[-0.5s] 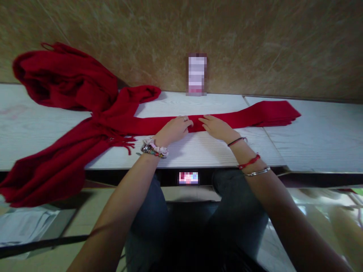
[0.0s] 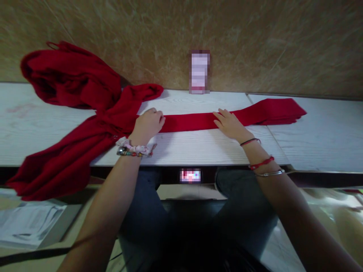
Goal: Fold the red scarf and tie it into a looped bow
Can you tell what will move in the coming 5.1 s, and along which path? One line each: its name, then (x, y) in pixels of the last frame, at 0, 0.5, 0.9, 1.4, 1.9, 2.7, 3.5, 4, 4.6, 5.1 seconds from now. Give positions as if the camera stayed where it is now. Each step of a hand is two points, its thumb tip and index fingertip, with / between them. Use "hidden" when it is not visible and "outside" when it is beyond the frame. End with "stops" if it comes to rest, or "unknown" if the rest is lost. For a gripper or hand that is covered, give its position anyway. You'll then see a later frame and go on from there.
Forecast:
pleated red fringed scarf: (205, 121) (204, 121) (205, 122) (202, 122) (206, 121) (208, 121) (211, 119) (211, 117) (242, 85) (238, 112)
left hand: (165, 119)/(163, 120) (185, 128)/(184, 118) (174, 123)/(171, 116) (182, 129)/(179, 120) (174, 125)/(170, 119) (203, 120)/(207, 115) (212, 113)/(214, 114) (214, 110)/(216, 111) (255, 64)/(259, 63) (275, 119)/(277, 103)
right hand: (214, 121)/(212, 113) (210, 122)/(206, 114) (220, 117)/(219, 110) (208, 126)/(203, 118) (219, 127)/(214, 119) (220, 125)/(210, 124) (219, 119)/(215, 121) (218, 119)/(216, 121) (268, 79)/(258, 74) (298, 109)/(288, 102)

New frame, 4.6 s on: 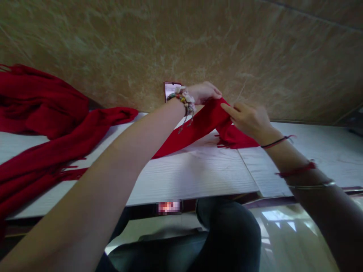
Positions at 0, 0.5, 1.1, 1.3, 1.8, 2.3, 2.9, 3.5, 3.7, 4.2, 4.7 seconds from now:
pleated red fringed scarf: (211, 115) (215, 136) (174, 139) (164, 143) (158, 144) (159, 144) (160, 144) (163, 146) (163, 145) (163, 144) (157, 143)
left hand: (220, 99)/(224, 97) (246, 144)/(246, 129) (166, 145)/(175, 135) (152, 145)/(160, 133) (142, 148)/(151, 129) (134, 150)/(150, 139) (138, 152)/(154, 136) (156, 150)/(161, 138) (156, 151)/(159, 138) (158, 154)/(157, 135) (121, 145)/(133, 134)
right hand: (230, 112)/(223, 107) (264, 134)/(255, 128) (200, 142)/(194, 131) (191, 140)/(185, 133) (186, 140)/(179, 134) (196, 144)/(184, 139) (195, 138)/(182, 130) (192, 141)/(187, 131) (193, 140)/(187, 132) (194, 135)/(188, 129) (182, 143)/(180, 134)

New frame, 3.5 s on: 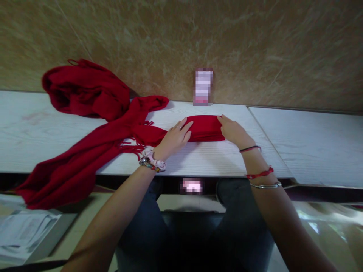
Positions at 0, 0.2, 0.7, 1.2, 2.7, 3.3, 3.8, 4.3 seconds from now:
left hand: (190, 132)/(193, 122) (190, 133)/(191, 122) (191, 136)/(190, 119) (161, 126)/(169, 117) unknown
right hand: (221, 125)/(215, 117) (223, 125)/(216, 117) (225, 120)/(218, 114) (212, 127)/(209, 120) unknown

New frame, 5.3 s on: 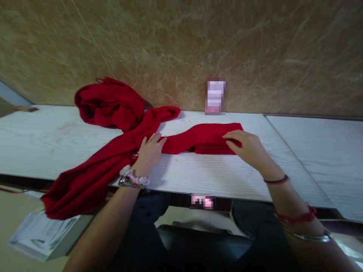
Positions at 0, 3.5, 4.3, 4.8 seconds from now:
pleated red fringed scarf: (202, 138) (202, 140) (200, 136) (211, 133)
left hand: (157, 146)/(166, 139) (184, 153)/(182, 141) (185, 144)/(190, 130) (179, 145)/(187, 136)
right hand: (229, 141)/(221, 139) (226, 138)/(227, 143) (212, 143)/(208, 132) (240, 140)/(232, 132)

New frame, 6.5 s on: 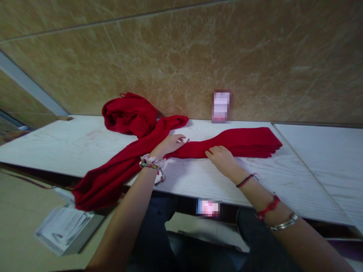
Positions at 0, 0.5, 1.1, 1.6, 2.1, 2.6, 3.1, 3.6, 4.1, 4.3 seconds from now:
left hand: (183, 142)/(185, 139) (185, 150)/(187, 147) (180, 153)/(190, 151) (178, 142)/(183, 139) (183, 146)/(185, 139) (183, 143)/(184, 138) (181, 149)/(188, 148) (176, 147)/(179, 148) (180, 151)/(186, 149) (177, 142)/(183, 140)
right hand: (211, 155)/(207, 156) (211, 155)/(207, 154) (204, 159)/(195, 156) (205, 159)/(197, 156) (205, 159)/(195, 155) (205, 159)/(196, 154) (206, 158)/(196, 154) (205, 158)/(196, 154) (203, 154)/(198, 152) (198, 150)/(193, 145)

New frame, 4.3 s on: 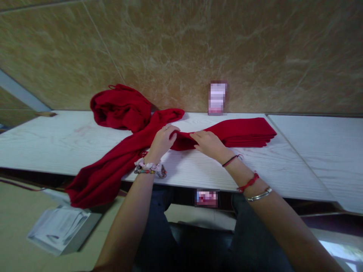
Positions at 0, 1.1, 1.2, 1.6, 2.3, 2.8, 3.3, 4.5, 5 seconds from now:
left hand: (174, 135)/(180, 133) (170, 138)/(168, 125) (165, 137)/(162, 124) (175, 139)/(166, 122) (169, 141)/(164, 125) (172, 140)/(174, 128) (172, 139)/(177, 138) (175, 142)/(180, 141) (170, 145)/(176, 145)
right hand: (196, 142)/(191, 138) (203, 132)/(198, 131) (203, 133)/(199, 132) (202, 134)/(199, 133) (202, 136)/(199, 136) (200, 138)/(195, 137) (197, 140)/(192, 139) (196, 146)/(189, 140) (199, 147)/(186, 147)

